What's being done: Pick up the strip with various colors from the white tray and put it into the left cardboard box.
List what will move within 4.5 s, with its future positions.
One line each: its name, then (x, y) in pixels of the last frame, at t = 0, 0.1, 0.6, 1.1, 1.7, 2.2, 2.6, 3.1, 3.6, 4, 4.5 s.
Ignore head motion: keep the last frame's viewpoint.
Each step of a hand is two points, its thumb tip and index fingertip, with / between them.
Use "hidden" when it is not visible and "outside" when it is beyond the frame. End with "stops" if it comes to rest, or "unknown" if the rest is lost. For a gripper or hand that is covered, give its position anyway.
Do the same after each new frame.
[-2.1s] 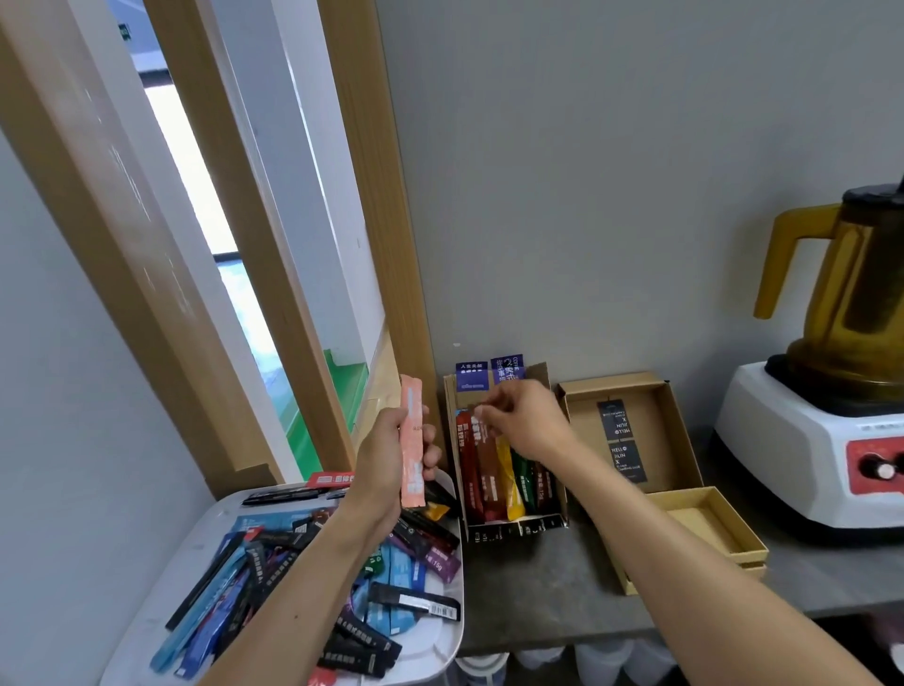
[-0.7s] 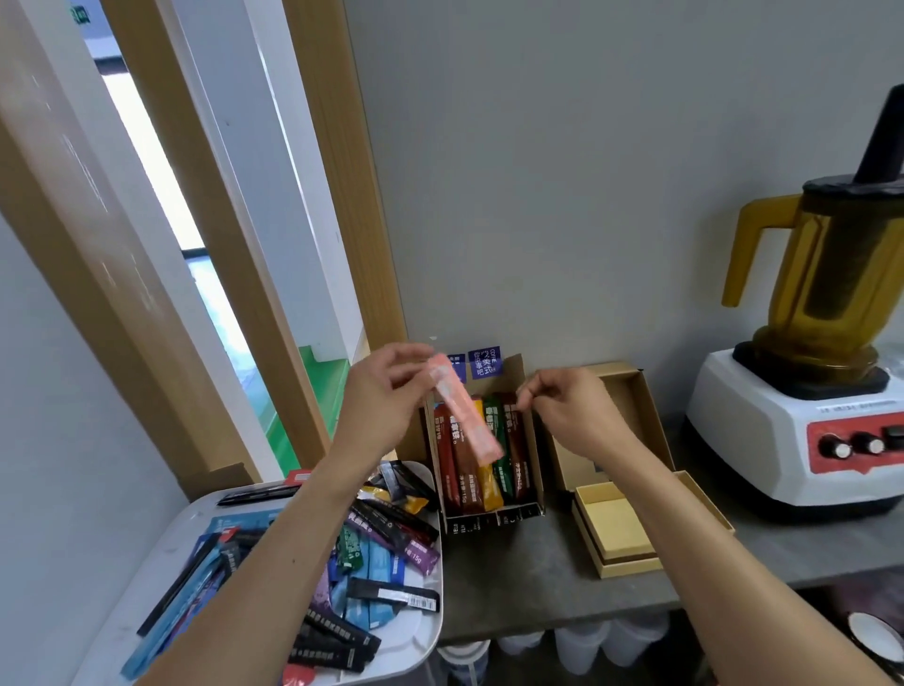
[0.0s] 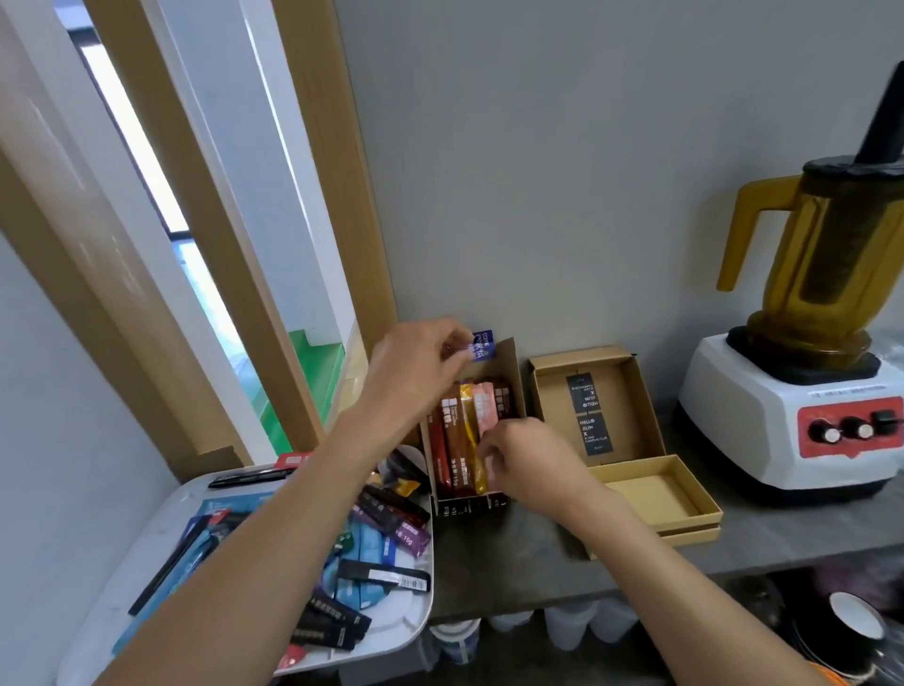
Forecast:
pale pink sachet: (486, 413) (487, 435) stops
bunch of red and blue sachets: (292, 460) (292, 460) (292, 460) (292, 460) (234, 482) (161, 519) (160, 489) (150, 528) (117, 520) (134, 548) (92, 529)
black sachet: hidden hidden (345, 492) (335, 492) (342, 437) (381, 468) stops
purple sachet: (400, 528) (400, 528) (400, 528) (400, 528) (400, 528) (400, 528) (400, 528) (387, 524) (345, 460) (333, 503) (316, 487)
left hand: (472, 349)/(470, 337) (432, 351)/(427, 338) (223, 501)/(233, 493) (283, 461)/(298, 450) (244, 475)/(253, 471) (173, 503)/(176, 502) (201, 523)/(195, 509) (187, 585)/(171, 553) (180, 552)/(164, 535) (198, 590)/(163, 558) (163, 532)/(124, 521)
right hand: (481, 461)/(474, 453) (471, 440)/(460, 443) (356, 508)/(365, 478) (356, 507)/(354, 487) (342, 457)/(353, 447) (275, 495)/(275, 491) (308, 477)/(304, 475) (347, 544)/(343, 521) (297, 445)/(283, 448) (245, 590)/(294, 557) (261, 552)/(285, 530)

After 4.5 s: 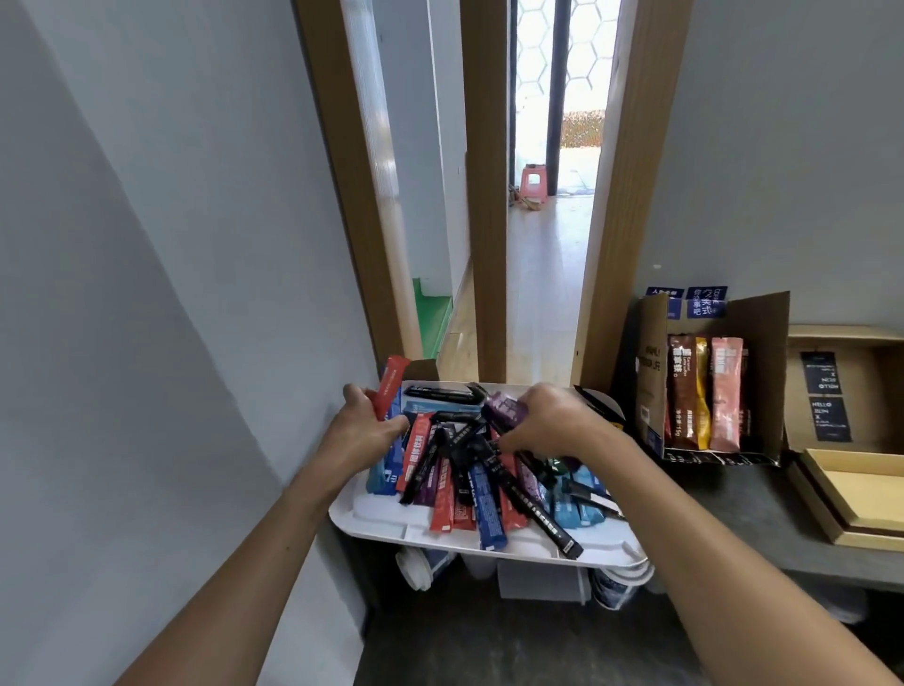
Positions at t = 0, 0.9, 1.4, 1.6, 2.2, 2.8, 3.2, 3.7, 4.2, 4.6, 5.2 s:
bunch of red and blue sachets: (387, 395) (423, 416) (409, 387) (412, 391) (426, 408) (413, 390) (422, 388) (424, 380) (422, 381) (423, 398) (472, 397)
purple sachet: (506, 412) (517, 414) (508, 425) (507, 417) (542, 386) (529, 401) (524, 394) (522, 388) (457, 374) (452, 391) hidden
coral red sachet: hidden hidden hidden (514, 491) (544, 441) (492, 397) (490, 387) (454, 410) (445, 421) (447, 436) (493, 438)
brown sachet: hidden hidden hidden hidden (506, 459) (506, 459) (506, 459) (506, 459) (506, 459) (507, 431) (523, 441)
left hand: (405, 416)/(373, 400) (425, 443)/(402, 421) (418, 396)/(408, 398) (432, 398)/(418, 399) (461, 448)/(424, 414) (448, 400)/(438, 395) (451, 381)/(455, 388) (457, 381)/(451, 377) (463, 401)/(439, 375) (469, 411)/(451, 402) (517, 426)/(499, 416)
right hand: (500, 451)/(520, 437) (520, 452)/(536, 445) (488, 466)/(519, 458) (492, 465)/(519, 448) (523, 443)/(547, 408) (484, 388)/(499, 383) (485, 377)/(495, 369) (533, 361)/(504, 387) (496, 415)/(508, 421) (508, 451)/(523, 452) (532, 436)/(531, 429)

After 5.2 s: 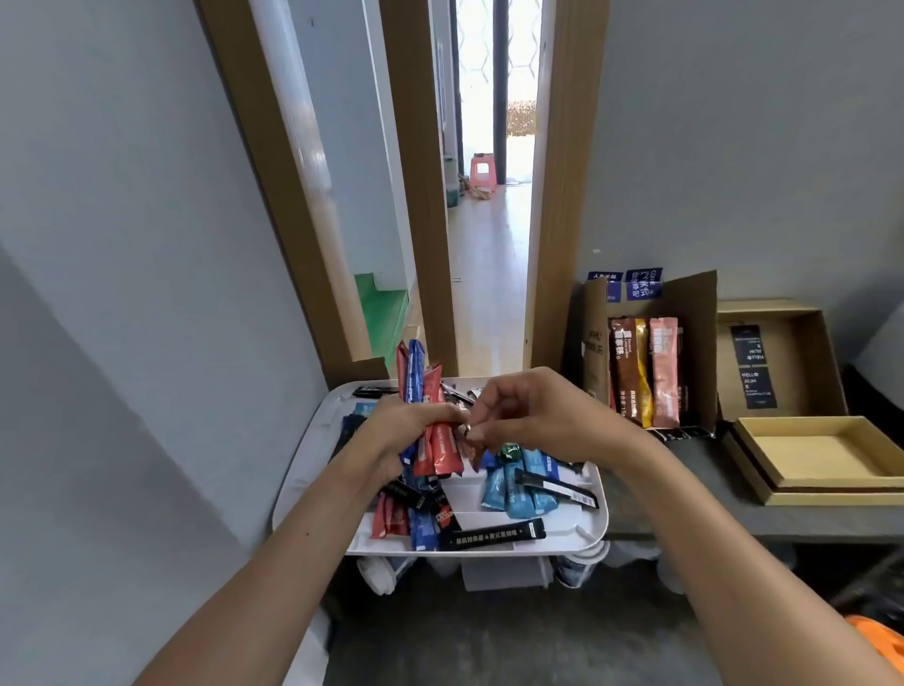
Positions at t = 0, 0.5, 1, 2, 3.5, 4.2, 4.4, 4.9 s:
bunch of red and blue sachets: (417, 396) (357, 391) (392, 397) (421, 382) (373, 386) (519, 323) (590, 318) (645, 309)
coral red sachet: (442, 436) (372, 429) (409, 442) (461, 421) (400, 437) (544, 399) (622, 398) (679, 385)
brown sachet: (468, 438) (396, 447) (432, 463) (483, 432) hidden hidden hidden hidden
green sachet: (510, 453) (510, 453) (495, 432) (476, 377) (416, 433) (609, 397) (725, 395) (823, 372)
dark blue sachet: hidden hidden hidden (542, 465) (475, 397) (652, 401) (773, 390) (845, 373)
light blue sachet: hidden hidden hidden (527, 466) (511, 430) (651, 442) (724, 413) (756, 366)
light blue sachet: hidden hidden hidden hidden (434, 416) (581, 377) (659, 379) (705, 359)
light blue sachet: hidden hidden hidden hidden (408, 358) (565, 308) (636, 302) (681, 287)
left hand: (466, 421)/(448, 412) (400, 411)/(387, 404) (442, 413)/(420, 405) (483, 379)/(466, 375) (429, 400)/(426, 391) (584, 362)/(561, 339) (652, 355)/(630, 330) (708, 338)/(672, 316)
right hand: (477, 431)/(477, 424) (517, 460)/(531, 444) (485, 449)/(523, 446) (495, 428)/(505, 414) (486, 437)/(504, 428) (621, 467)/(624, 431) (704, 456)/(702, 418) (741, 388)/(730, 375)

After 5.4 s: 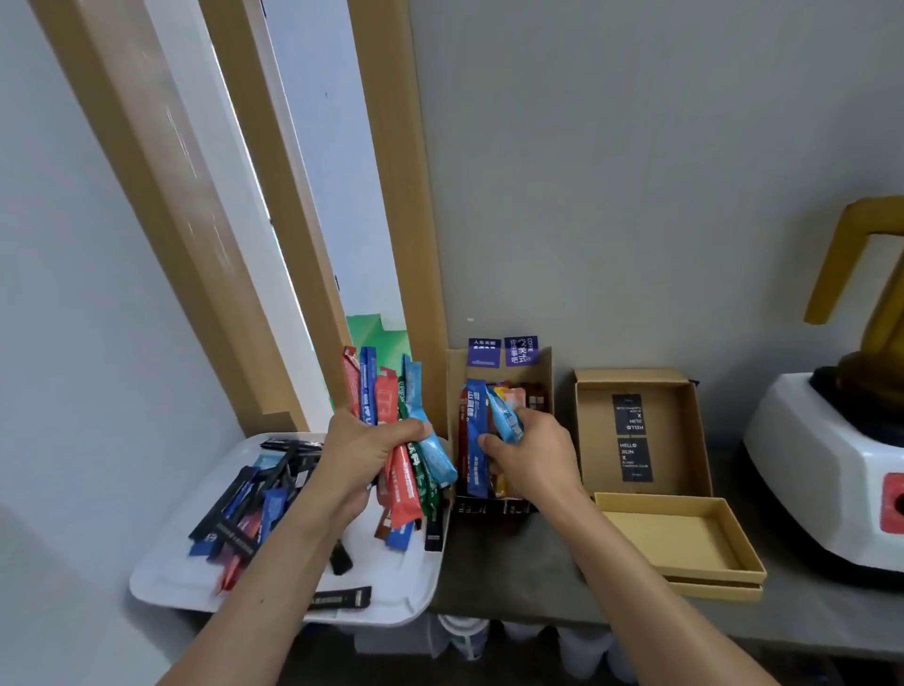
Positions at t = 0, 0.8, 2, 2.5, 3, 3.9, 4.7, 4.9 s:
bunch of red and blue sachets: (371, 405) (373, 399) (369, 407) (387, 401) (393, 382) (418, 368) (396, 364) (402, 365)
coral red sachet: (401, 475) (400, 468) (402, 478) (417, 473) (428, 449) (445, 444) (427, 435) (431, 439)
green sachet: (424, 478) (419, 463) (423, 470) (437, 458) (449, 418) (464, 408) (475, 408) (474, 431)
dark blue sachet: (477, 437) (455, 445) stops
light blue sachet: (504, 417) (485, 425) (465, 434) (441, 427) stops
light blue sachet: (432, 450) (420, 439) (429, 445) (444, 414) (479, 416) (522, 416) (507, 402) (507, 402)
light blue sachet: (412, 388) (412, 380) (409, 386) (419, 366) (429, 345) (458, 335) (437, 363) (443, 364)
left hand: (428, 430)/(407, 407) (430, 423)/(411, 400) (427, 430)/(403, 408) (452, 425)/(426, 398) (461, 395)/(441, 379) (474, 387)/(454, 373) (457, 382)/(438, 366) (461, 389)/(439, 369)
right hand: (478, 432)/(498, 421) (512, 413)/(493, 406) (476, 462)/(475, 436) (449, 448)/(457, 448) (480, 476)/(502, 468) (513, 474)/(527, 450) (485, 451)/(492, 428) (494, 447)/(479, 439)

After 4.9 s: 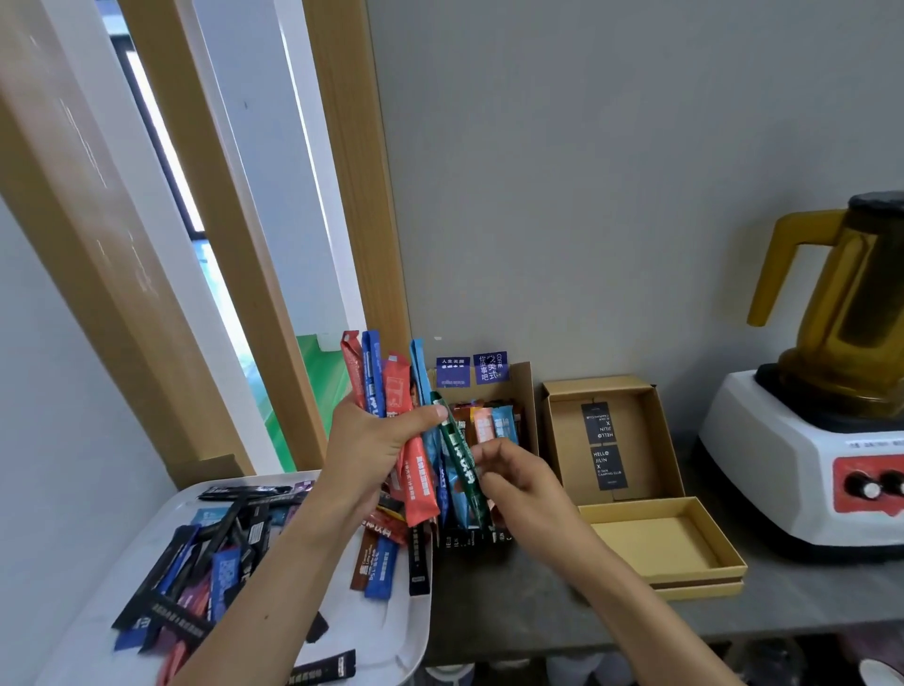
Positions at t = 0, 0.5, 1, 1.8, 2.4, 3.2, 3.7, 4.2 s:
bunch of red and blue sachets: (377, 393) (366, 391) (355, 397) (360, 397) (350, 385) (340, 391) (344, 402) (366, 406)
purple sachet: hidden hidden hidden hidden (389, 364) (378, 371) (381, 382) (404, 389)
coral red sachet: (415, 474) (411, 465) (403, 473) (407, 475) (400, 460) (396, 463) (398, 476) (415, 484)
green sachet: (462, 460) (480, 450) (475, 441) stops
light blue sachet: (422, 389) (411, 382) (401, 390) (411, 390) (455, 438) (469, 470) (464, 464) (464, 453)
left hand: (444, 415)/(417, 395) (430, 397)/(402, 383) (422, 403)/(392, 387) (427, 407)/(400, 390) (417, 390)/(394, 380) (400, 383)/(375, 375) (404, 397)/(384, 389) (431, 410)/(413, 402)
right hand: (481, 474)/(467, 468) (479, 470)/(486, 447) (475, 481)/(471, 471) (464, 480)/(470, 470) (473, 464)/(461, 454) (467, 500)/(479, 472) (462, 503)/(459, 476) (439, 495)/(443, 472)

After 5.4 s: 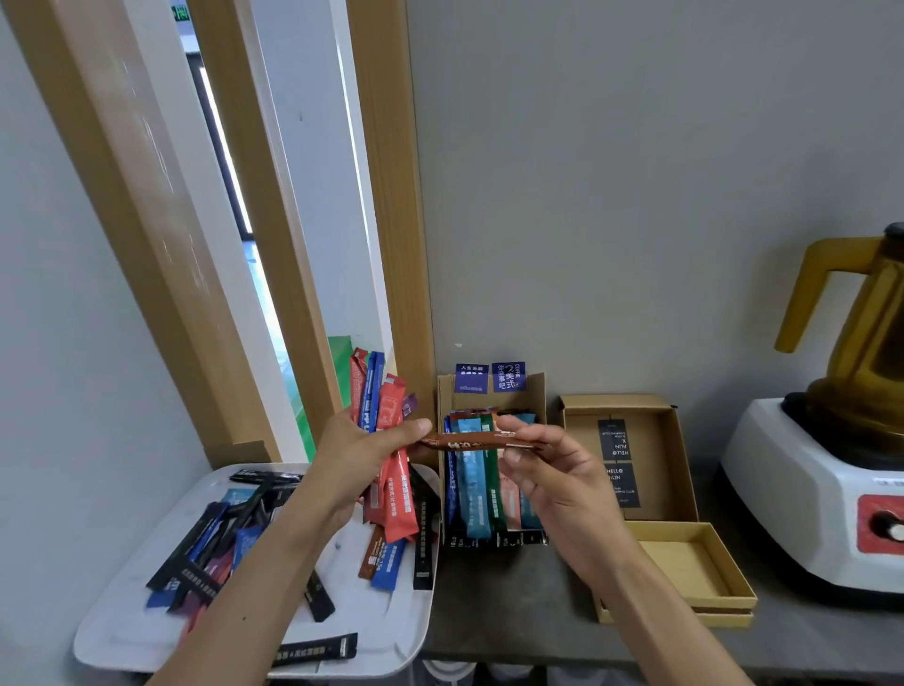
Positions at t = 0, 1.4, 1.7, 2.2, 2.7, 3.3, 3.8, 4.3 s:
bunch of red and blue sachets: (374, 410) (359, 413) (367, 407) (399, 396) (418, 383) (430, 392) (423, 399) (440, 391)
purple sachet: (410, 406) (394, 394) (403, 391) (428, 415) (456, 442) (465, 454) (475, 443) (491, 439)
coral red sachet: (398, 489) (402, 489) (405, 485) (431, 468) (490, 456) (513, 468) (523, 451) (523, 451)
brown sachet: (473, 441) (454, 462) (453, 457) (459, 474) (468, 496) stops
left hand: (427, 417)/(404, 407) (413, 415)/(394, 408) (424, 411)/(404, 406) (457, 404)/(436, 395) (478, 392)/(457, 387) (483, 400)/(461, 397) (477, 407)/(478, 398) (483, 397)/(464, 397)
right hand: (509, 460)/(513, 436) (453, 498)/(456, 477) (452, 490)/(451, 469) (442, 486)/(448, 458) (499, 499)/(500, 476) (509, 490)/(518, 472) (506, 461)/(501, 467) (499, 489)/(517, 461)

